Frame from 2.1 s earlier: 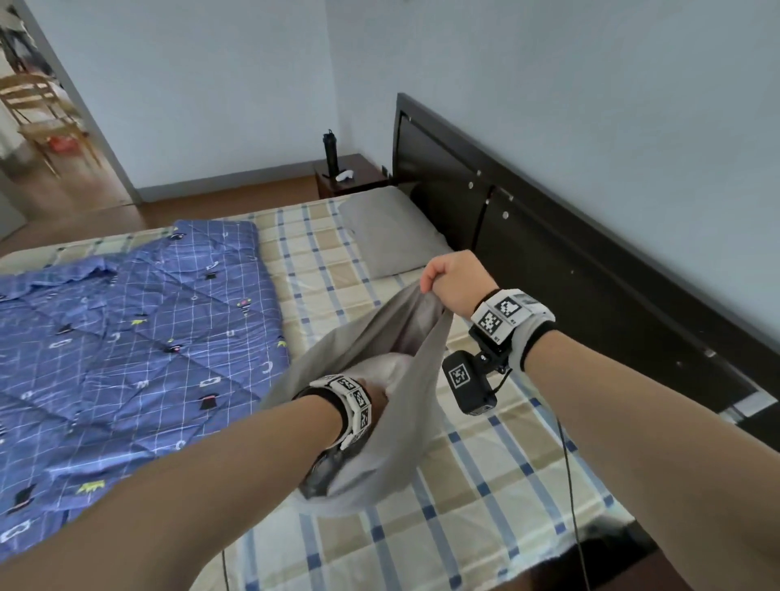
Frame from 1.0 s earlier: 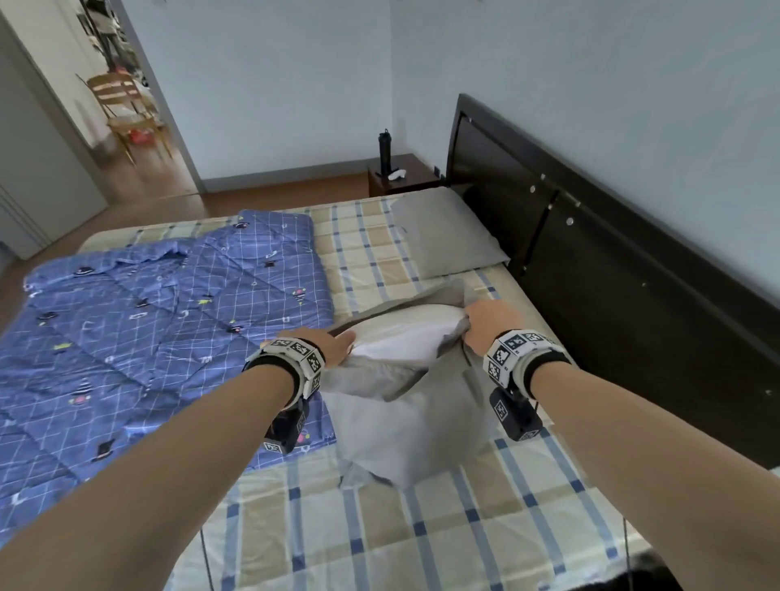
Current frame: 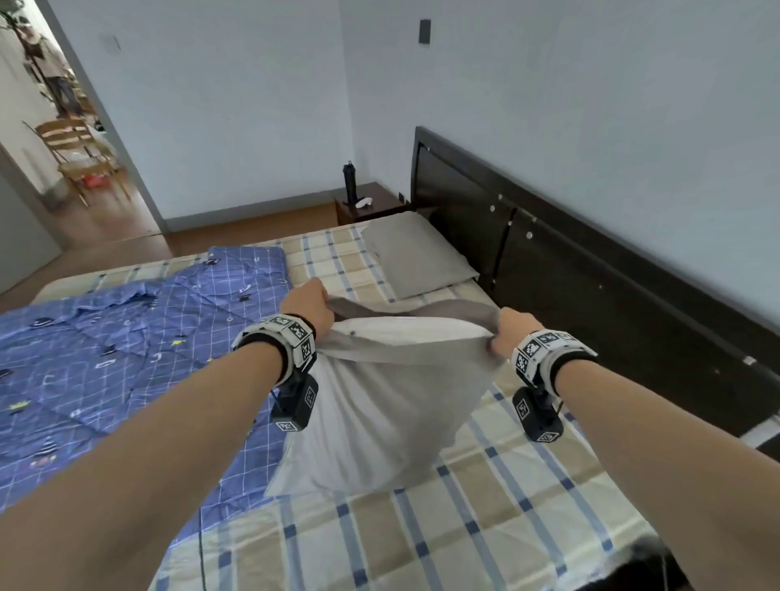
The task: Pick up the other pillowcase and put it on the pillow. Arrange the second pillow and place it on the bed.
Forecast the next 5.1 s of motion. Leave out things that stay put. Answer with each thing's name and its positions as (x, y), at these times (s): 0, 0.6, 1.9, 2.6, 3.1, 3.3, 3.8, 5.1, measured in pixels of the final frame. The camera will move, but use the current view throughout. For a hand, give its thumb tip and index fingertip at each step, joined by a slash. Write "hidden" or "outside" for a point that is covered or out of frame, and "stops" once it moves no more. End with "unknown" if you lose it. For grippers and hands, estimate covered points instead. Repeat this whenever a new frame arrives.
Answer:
grey pillowcase: (384, 402) (384, 400) (517, 332) (476, 359) (484, 368) (486, 370) (495, 371) (535, 300)
left hand: (318, 308)/(323, 298) (317, 312)/(318, 304) (473, 363)/(487, 364) (475, 425)/(450, 416) (486, 428)/(480, 396) (491, 424)/(484, 395) (503, 419)/(495, 396) (536, 326)/(543, 342)
right hand: (498, 339)/(504, 329) (486, 337)/(490, 346) (587, 317)/(592, 322) (555, 437)/(559, 429) (552, 445)/(553, 446) (557, 443)/(555, 444) (611, 472)/(610, 477) (552, 337)/(546, 333)

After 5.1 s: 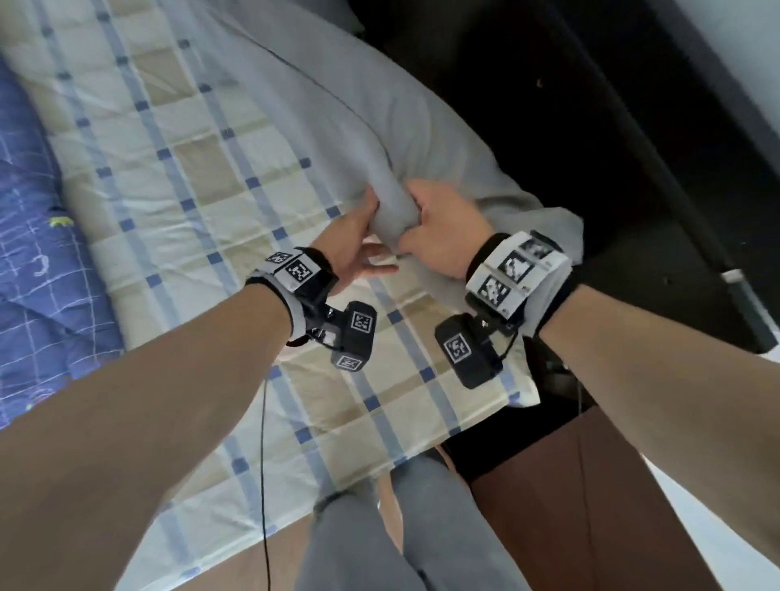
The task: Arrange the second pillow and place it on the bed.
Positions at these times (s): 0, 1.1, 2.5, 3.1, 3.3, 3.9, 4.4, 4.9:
grey pillowcase: (378, 128) (352, 233) (355, 243) (343, 226) (339, 209) (351, 202) (342, 231) (344, 214)
left hand: (379, 189)/(400, 215) (314, 353)/(317, 363) (314, 187)/(278, 196) (289, 197)/(276, 203) (291, 199)/(284, 191) (236, 24)/(227, 64) (199, 83)/(191, 112) (185, 37)/(212, 106)
right hand: (392, 230)/(386, 216) (413, 284)/(434, 294) (350, 127)/(385, 128) (335, 85)/(354, 107) (339, 60)/(360, 85) outside/(433, 42) (387, 4)/(374, 64) (375, 5)/(393, 75)

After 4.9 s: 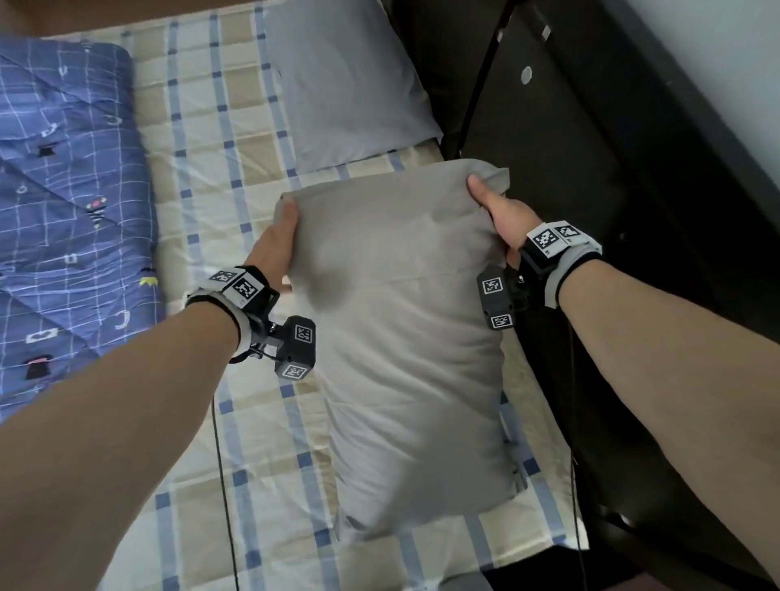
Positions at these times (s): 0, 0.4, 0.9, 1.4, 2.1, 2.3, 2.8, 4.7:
grey pillowcase: (405, 341) (408, 333) (404, 338) (401, 300) (408, 274) (405, 274) (414, 278) (411, 323)
left hand: (292, 190)/(299, 226) (355, 255)/(340, 272) (368, 294)/(353, 299) (375, 280)/(353, 283) (370, 285)/(357, 291) (383, 294)/(366, 294) (383, 420)/(365, 423) (368, 445)/(354, 451)
right hand: (466, 171)/(469, 211) (434, 180)/(450, 212) (415, 235)/(427, 255) (426, 254)/(447, 270) (445, 262)/(466, 286) (446, 269)/(471, 286) (504, 392)/(505, 398) (502, 417)/(501, 419)

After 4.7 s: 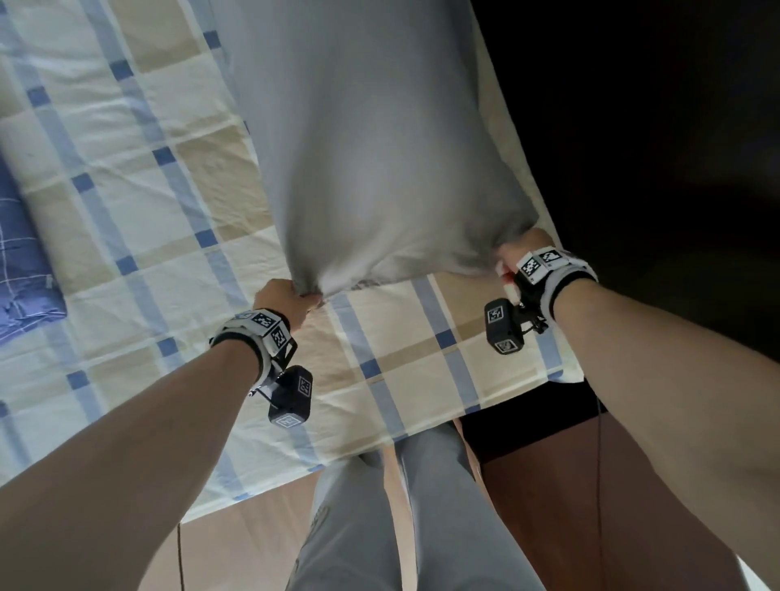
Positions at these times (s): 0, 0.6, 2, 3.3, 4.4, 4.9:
grey pillowcase: (366, 116) (357, 92) (368, 79) (370, 76) (368, 90) (368, 85)
left hand: (322, 295)/(306, 305) (345, 276)/(344, 267) (319, 251)/(292, 232) (326, 236)/(324, 221) (344, 240)/(332, 238) (320, 231)/(309, 213)
right hand: (497, 247)/(496, 251) (462, 191)/(449, 201) (493, 204)/(486, 201) (398, 199)/(384, 190) (478, 181)/(462, 184) (490, 170)/(474, 166)

